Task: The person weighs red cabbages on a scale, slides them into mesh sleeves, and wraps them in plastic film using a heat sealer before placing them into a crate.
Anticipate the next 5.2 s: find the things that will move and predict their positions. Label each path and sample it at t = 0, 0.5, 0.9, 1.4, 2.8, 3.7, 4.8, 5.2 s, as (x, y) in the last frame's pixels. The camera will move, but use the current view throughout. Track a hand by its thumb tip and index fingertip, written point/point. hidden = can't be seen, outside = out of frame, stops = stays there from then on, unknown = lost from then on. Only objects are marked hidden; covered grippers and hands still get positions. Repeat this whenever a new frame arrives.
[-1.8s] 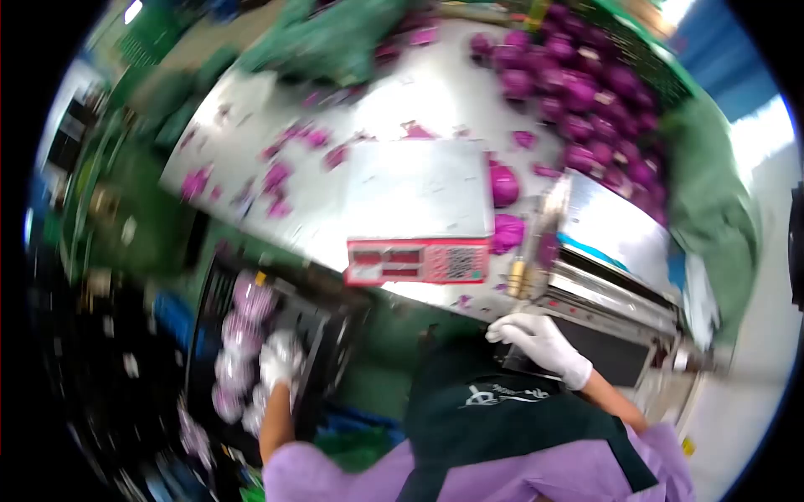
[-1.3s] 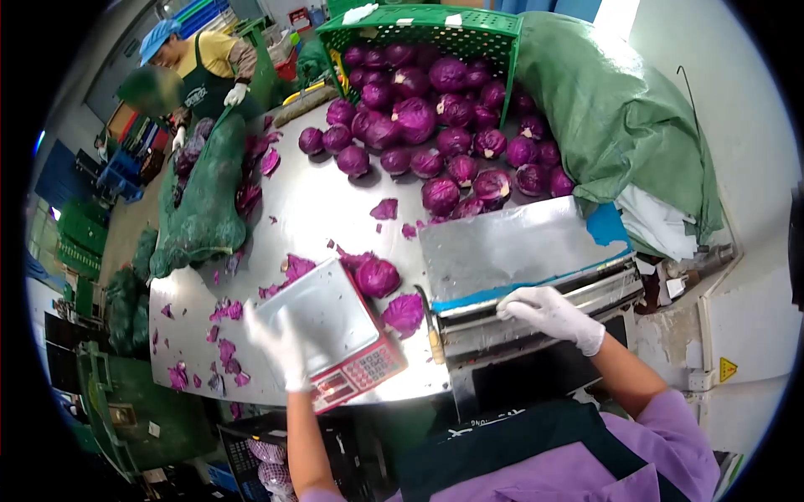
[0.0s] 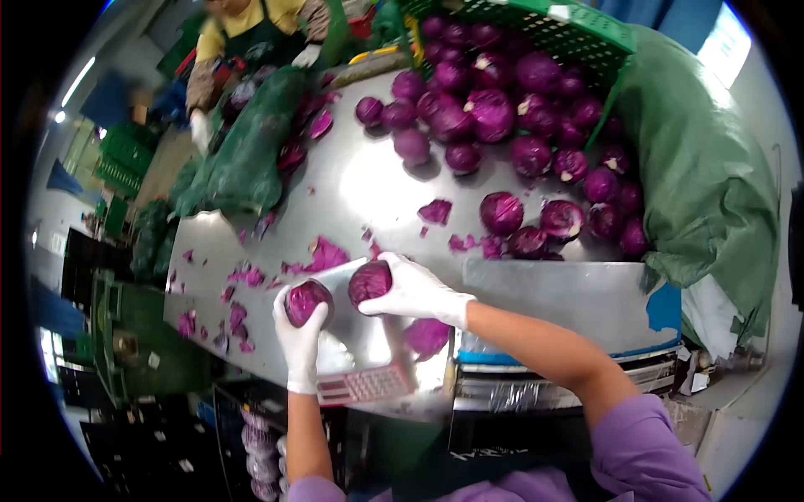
small red cabbage: (308, 304) (305, 338) (306, 338) (306, 338) (306, 338) (306, 338) (311, 342) (459, 358)
dark red cabbage: (372, 285) (341, 325) (343, 331) (343, 331) (343, 331) (343, 331) (349, 332) (539, 378)
white foam mesh sleeve: hidden hidden hidden hidden (450, 499) (397, 470) (331, 335) (489, 340)
left hand: (327, 306)/(295, 285) (282, 345)/(267, 330) (292, 366)/(270, 362) (311, 378)/(282, 367) (390, 453)/(411, 419) (365, 498)/(381, 488) (279, 333)/(306, 325) (445, 282)/(475, 284)
right hand: (367, 307)/(382, 265) (339, 353)/(359, 287) (491, 336)/(495, 298) (704, 275)/(710, 276) (430, 441)/(426, 438) (418, 405)/(411, 415) (354, 287)/(350, 297) (513, 309)/(498, 312)

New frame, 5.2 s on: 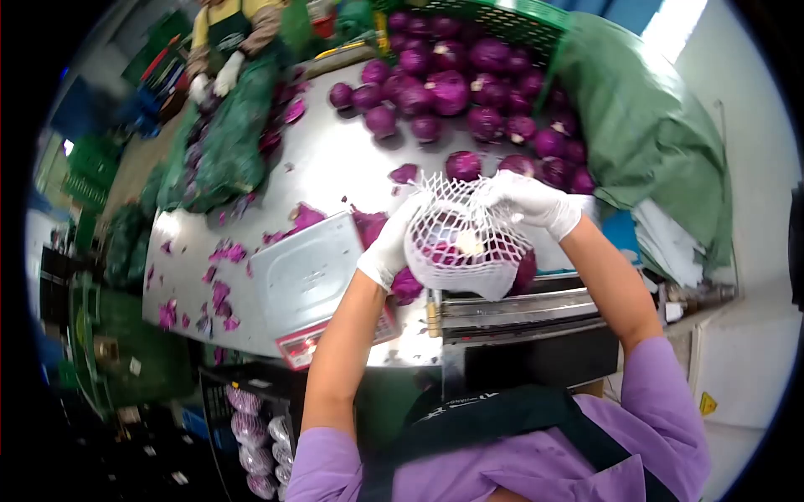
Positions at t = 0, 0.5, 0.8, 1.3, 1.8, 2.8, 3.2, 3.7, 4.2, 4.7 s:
small red cabbage: (442, 257) (523, 238) (528, 240) (540, 222) (577, 219) (542, 207) (529, 203) (518, 209) (548, 231) (567, 230)
dark red cabbage: (515, 269) (583, 238) (595, 246) (605, 234) (535, 280) (523, 233) (491, 250) (488, 248) (501, 234) (531, 227)
white foam mesh sleeve: (466, 238) (522, 224) (526, 239) (539, 218) (565, 201) (512, 202) (511, 207) (504, 214) (521, 229) (546, 228)
left hand: (423, 195)/(448, 196) (509, 206)/(519, 207) (534, 203)/(527, 203) (542, 165)/(544, 173) (567, 150)/(576, 156) (477, 235)/(454, 222) (492, 261)/(476, 245) (508, 264)/(477, 229) (508, 257)/(485, 193) (540, 240)/(523, 195)
right hand: (482, 203)/(469, 209) (554, 199)/(539, 180) (593, 261)/(588, 212) (620, 237)/(602, 218) (569, 271)/(529, 235) (545, 234)/(541, 198) (516, 270)/(523, 211) (529, 237)/(514, 184) (542, 257)/(563, 203) (561, 254)/(592, 204)

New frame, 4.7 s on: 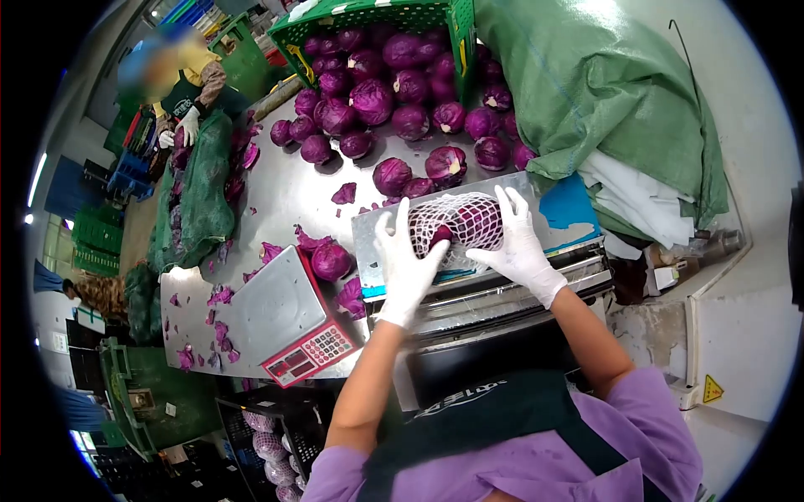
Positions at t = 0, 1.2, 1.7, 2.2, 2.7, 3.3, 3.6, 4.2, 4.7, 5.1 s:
small red cabbage: (479, 222) (490, 219) (500, 227) (500, 227) (500, 227) (520, 256) (525, 372) (516, 363) (483, 383) (475, 400)
dark red cabbage: (432, 230) (439, 239) (450, 246) (450, 246) (450, 246) (461, 280) (471, 378) (463, 372) (429, 399) (419, 408)
white foam mesh sleeve: (455, 226) (466, 227) (475, 236) (475, 236) (475, 236) (490, 269) (497, 376) (488, 369) (455, 390) (445, 404)
clear plastic film sheet: hidden hidden hidden (487, 294) (485, 222) (491, 275) (500, 366) (492, 369) (455, 392) (442, 409)
left hand: (439, 243)/(405, 203) (451, 262)/(440, 210) (392, 308)/(394, 269) (416, 309)/(419, 294) (357, 221)/(378, 208) (461, 302)/(446, 266) (454, 351)/(471, 369) (419, 397)/(422, 397) (370, 386)/(376, 395) (399, 379)/(400, 379)
right hand: (473, 251)/(500, 187) (493, 252)/(492, 184) (579, 265)/(569, 230) (571, 272)/(567, 266) (615, 168)/(593, 160) (534, 262)/(523, 240) (539, 347)/(546, 379) (568, 351)/(566, 351) (525, 344)/(524, 343) (443, 385)/(449, 387)

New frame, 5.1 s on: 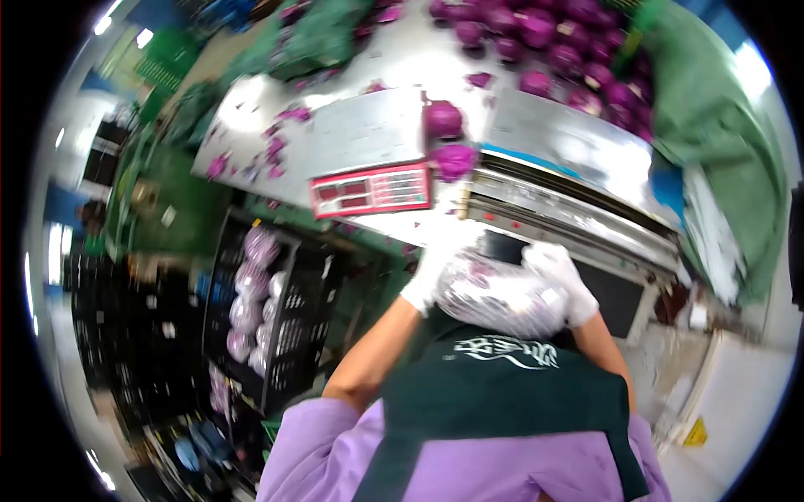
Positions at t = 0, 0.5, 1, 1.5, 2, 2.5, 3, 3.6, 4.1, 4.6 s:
small red cabbage: (531, 305) (488, 325) (237, 250) (294, 260) hidden hidden hidden hidden hidden hidden
dark red cabbage: (471, 287) (412, 338) (251, 283) (300, 278) hidden hidden hidden hidden hidden hidden
large red cabbage: (470, 34) (470, 34) (470, 34) (470, 34) (470, 34) (470, 34) (471, 34) (354, 92) (343, 126) (344, 129)
small red cabbage: (507, 49) (507, 49) (507, 49) (507, 49) (507, 49) (507, 49) (506, 47) (403, 77) (381, 120) (384, 120)
white foam mesh sleeve: (500, 296) (441, 334) (241, 265) (294, 267) hidden hidden hidden hidden hidden hidden
clear plastic film sheet: (500, 296) (424, 337) (230, 266) (288, 267) hidden hidden hidden hidden hidden hidden
left hand: (471, 244)/(470, 246) (429, 310)/(467, 297) (231, 279)/(236, 257) (306, 274)/(288, 267) (253, 229)/(242, 226) (422, 54)/(406, 30) (481, 41)/(463, 18) (352, 82)/(339, 79) (348, 127)/(313, 114) (292, 150)/(285, 153)
right hand: (521, 266)/(524, 272) (428, 335)/(415, 307) (432, 200)/(427, 217) (409, 226)/(409, 241) (442, 215)/(442, 221) (546, 68)/(550, 62) (494, 50)/(520, 44) (399, 84)/(402, 66) (377, 140)/(389, 88) (667, 152)/(672, 147)

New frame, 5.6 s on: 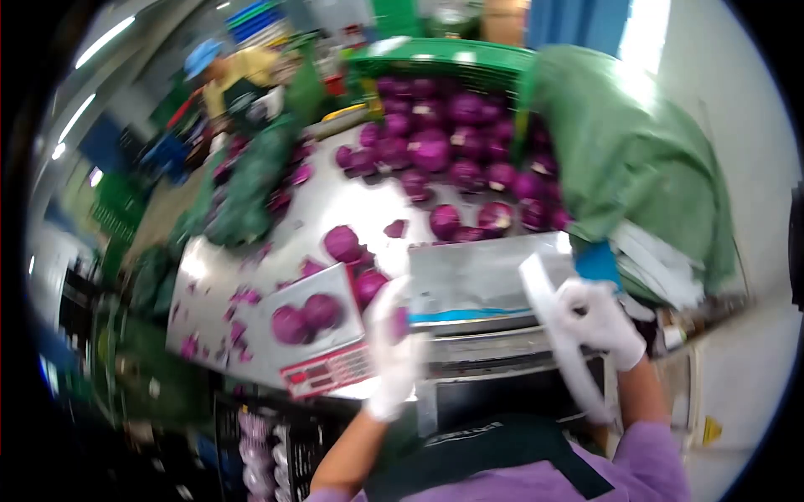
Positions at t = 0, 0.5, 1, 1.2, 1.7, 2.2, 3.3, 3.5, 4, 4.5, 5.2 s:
large red cabbage: (293, 324) (293, 324) (293, 324) (293, 324) (293, 324) (293, 324) (484, 280) (494, 293) (495, 272) (502, 272) (500, 285)
small red cabbage: (323, 311) (323, 311) (323, 311) (323, 311) (323, 311) (323, 311) (527, 272) (539, 282) (536, 269) (541, 267) (548, 286)
white foam mesh sleeve: (562, 336) (446, 390) (406, 384) (343, 366) (368, 385) (333, 328) (500, 271) (514, 283) (516, 283) (520, 272) (523, 286)
left hand: (415, 328)/(397, 288) (359, 336)/(366, 311) (324, 374)/(341, 364) (300, 384)/(312, 381) (293, 400)/(305, 402) (286, 344)/(281, 351) (472, 266)/(495, 254) (499, 274)/(514, 270) (483, 248)/(483, 264) (511, 292)/(521, 245) (513, 313)/(496, 256)
right hand: (557, 314)/(559, 312) (382, 340)/(375, 331) (347, 348)/(350, 352) (344, 360)/(339, 373) (354, 351)/(347, 355) (346, 286)/(347, 291) (519, 245)/(515, 247) (537, 261)/(523, 257) (557, 255)/(547, 249) (538, 270)/(534, 240) (556, 308)/(556, 253)

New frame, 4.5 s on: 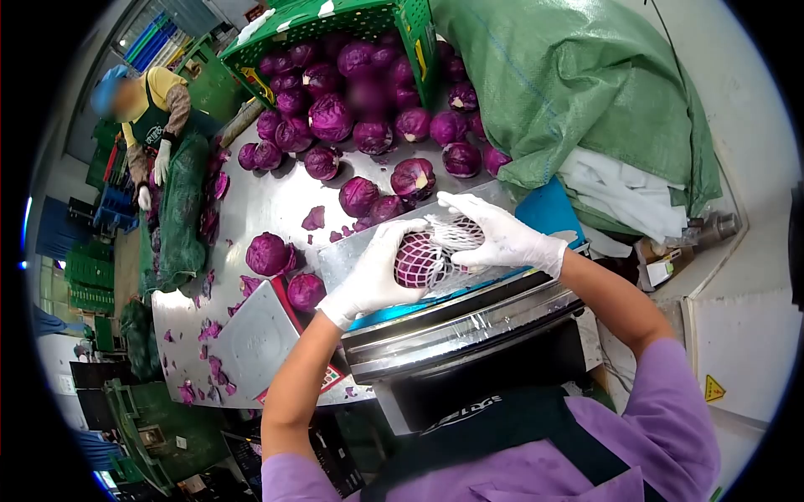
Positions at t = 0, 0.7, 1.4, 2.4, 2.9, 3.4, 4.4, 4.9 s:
large red cabbage: (416, 260) (421, 272) (420, 275) (420, 273) (446, 368) (456, 396) (432, 415) (412, 435)
small red cabbage: (466, 240) (482, 258) (478, 258) (481, 253) (512, 345) (511, 381) (483, 404) (460, 414)
white foam mesh sleeve: (441, 251) (450, 265) (448, 267) (449, 264) (477, 362) (483, 391) (456, 410) (435, 425)
clear plastic film sheet: hidden hidden (470, 321) (448, 270) (477, 363) (489, 385) (466, 416) (445, 426)
left hand: (426, 289)/(424, 227) (436, 313)/(402, 242) (371, 349)/(389, 326) (424, 313)/(389, 239) (423, 364)/(440, 366) (427, 409)/(432, 403) (374, 425)/(381, 430) (355, 431)/(360, 436)
right hand: (457, 251)/(443, 214) (491, 295)/(479, 221) (578, 280)/(550, 277) (493, 289)/(481, 214) (527, 338)/(532, 363) (546, 383)/(536, 389) (553, 380)/(546, 376) (526, 357)/(524, 361)

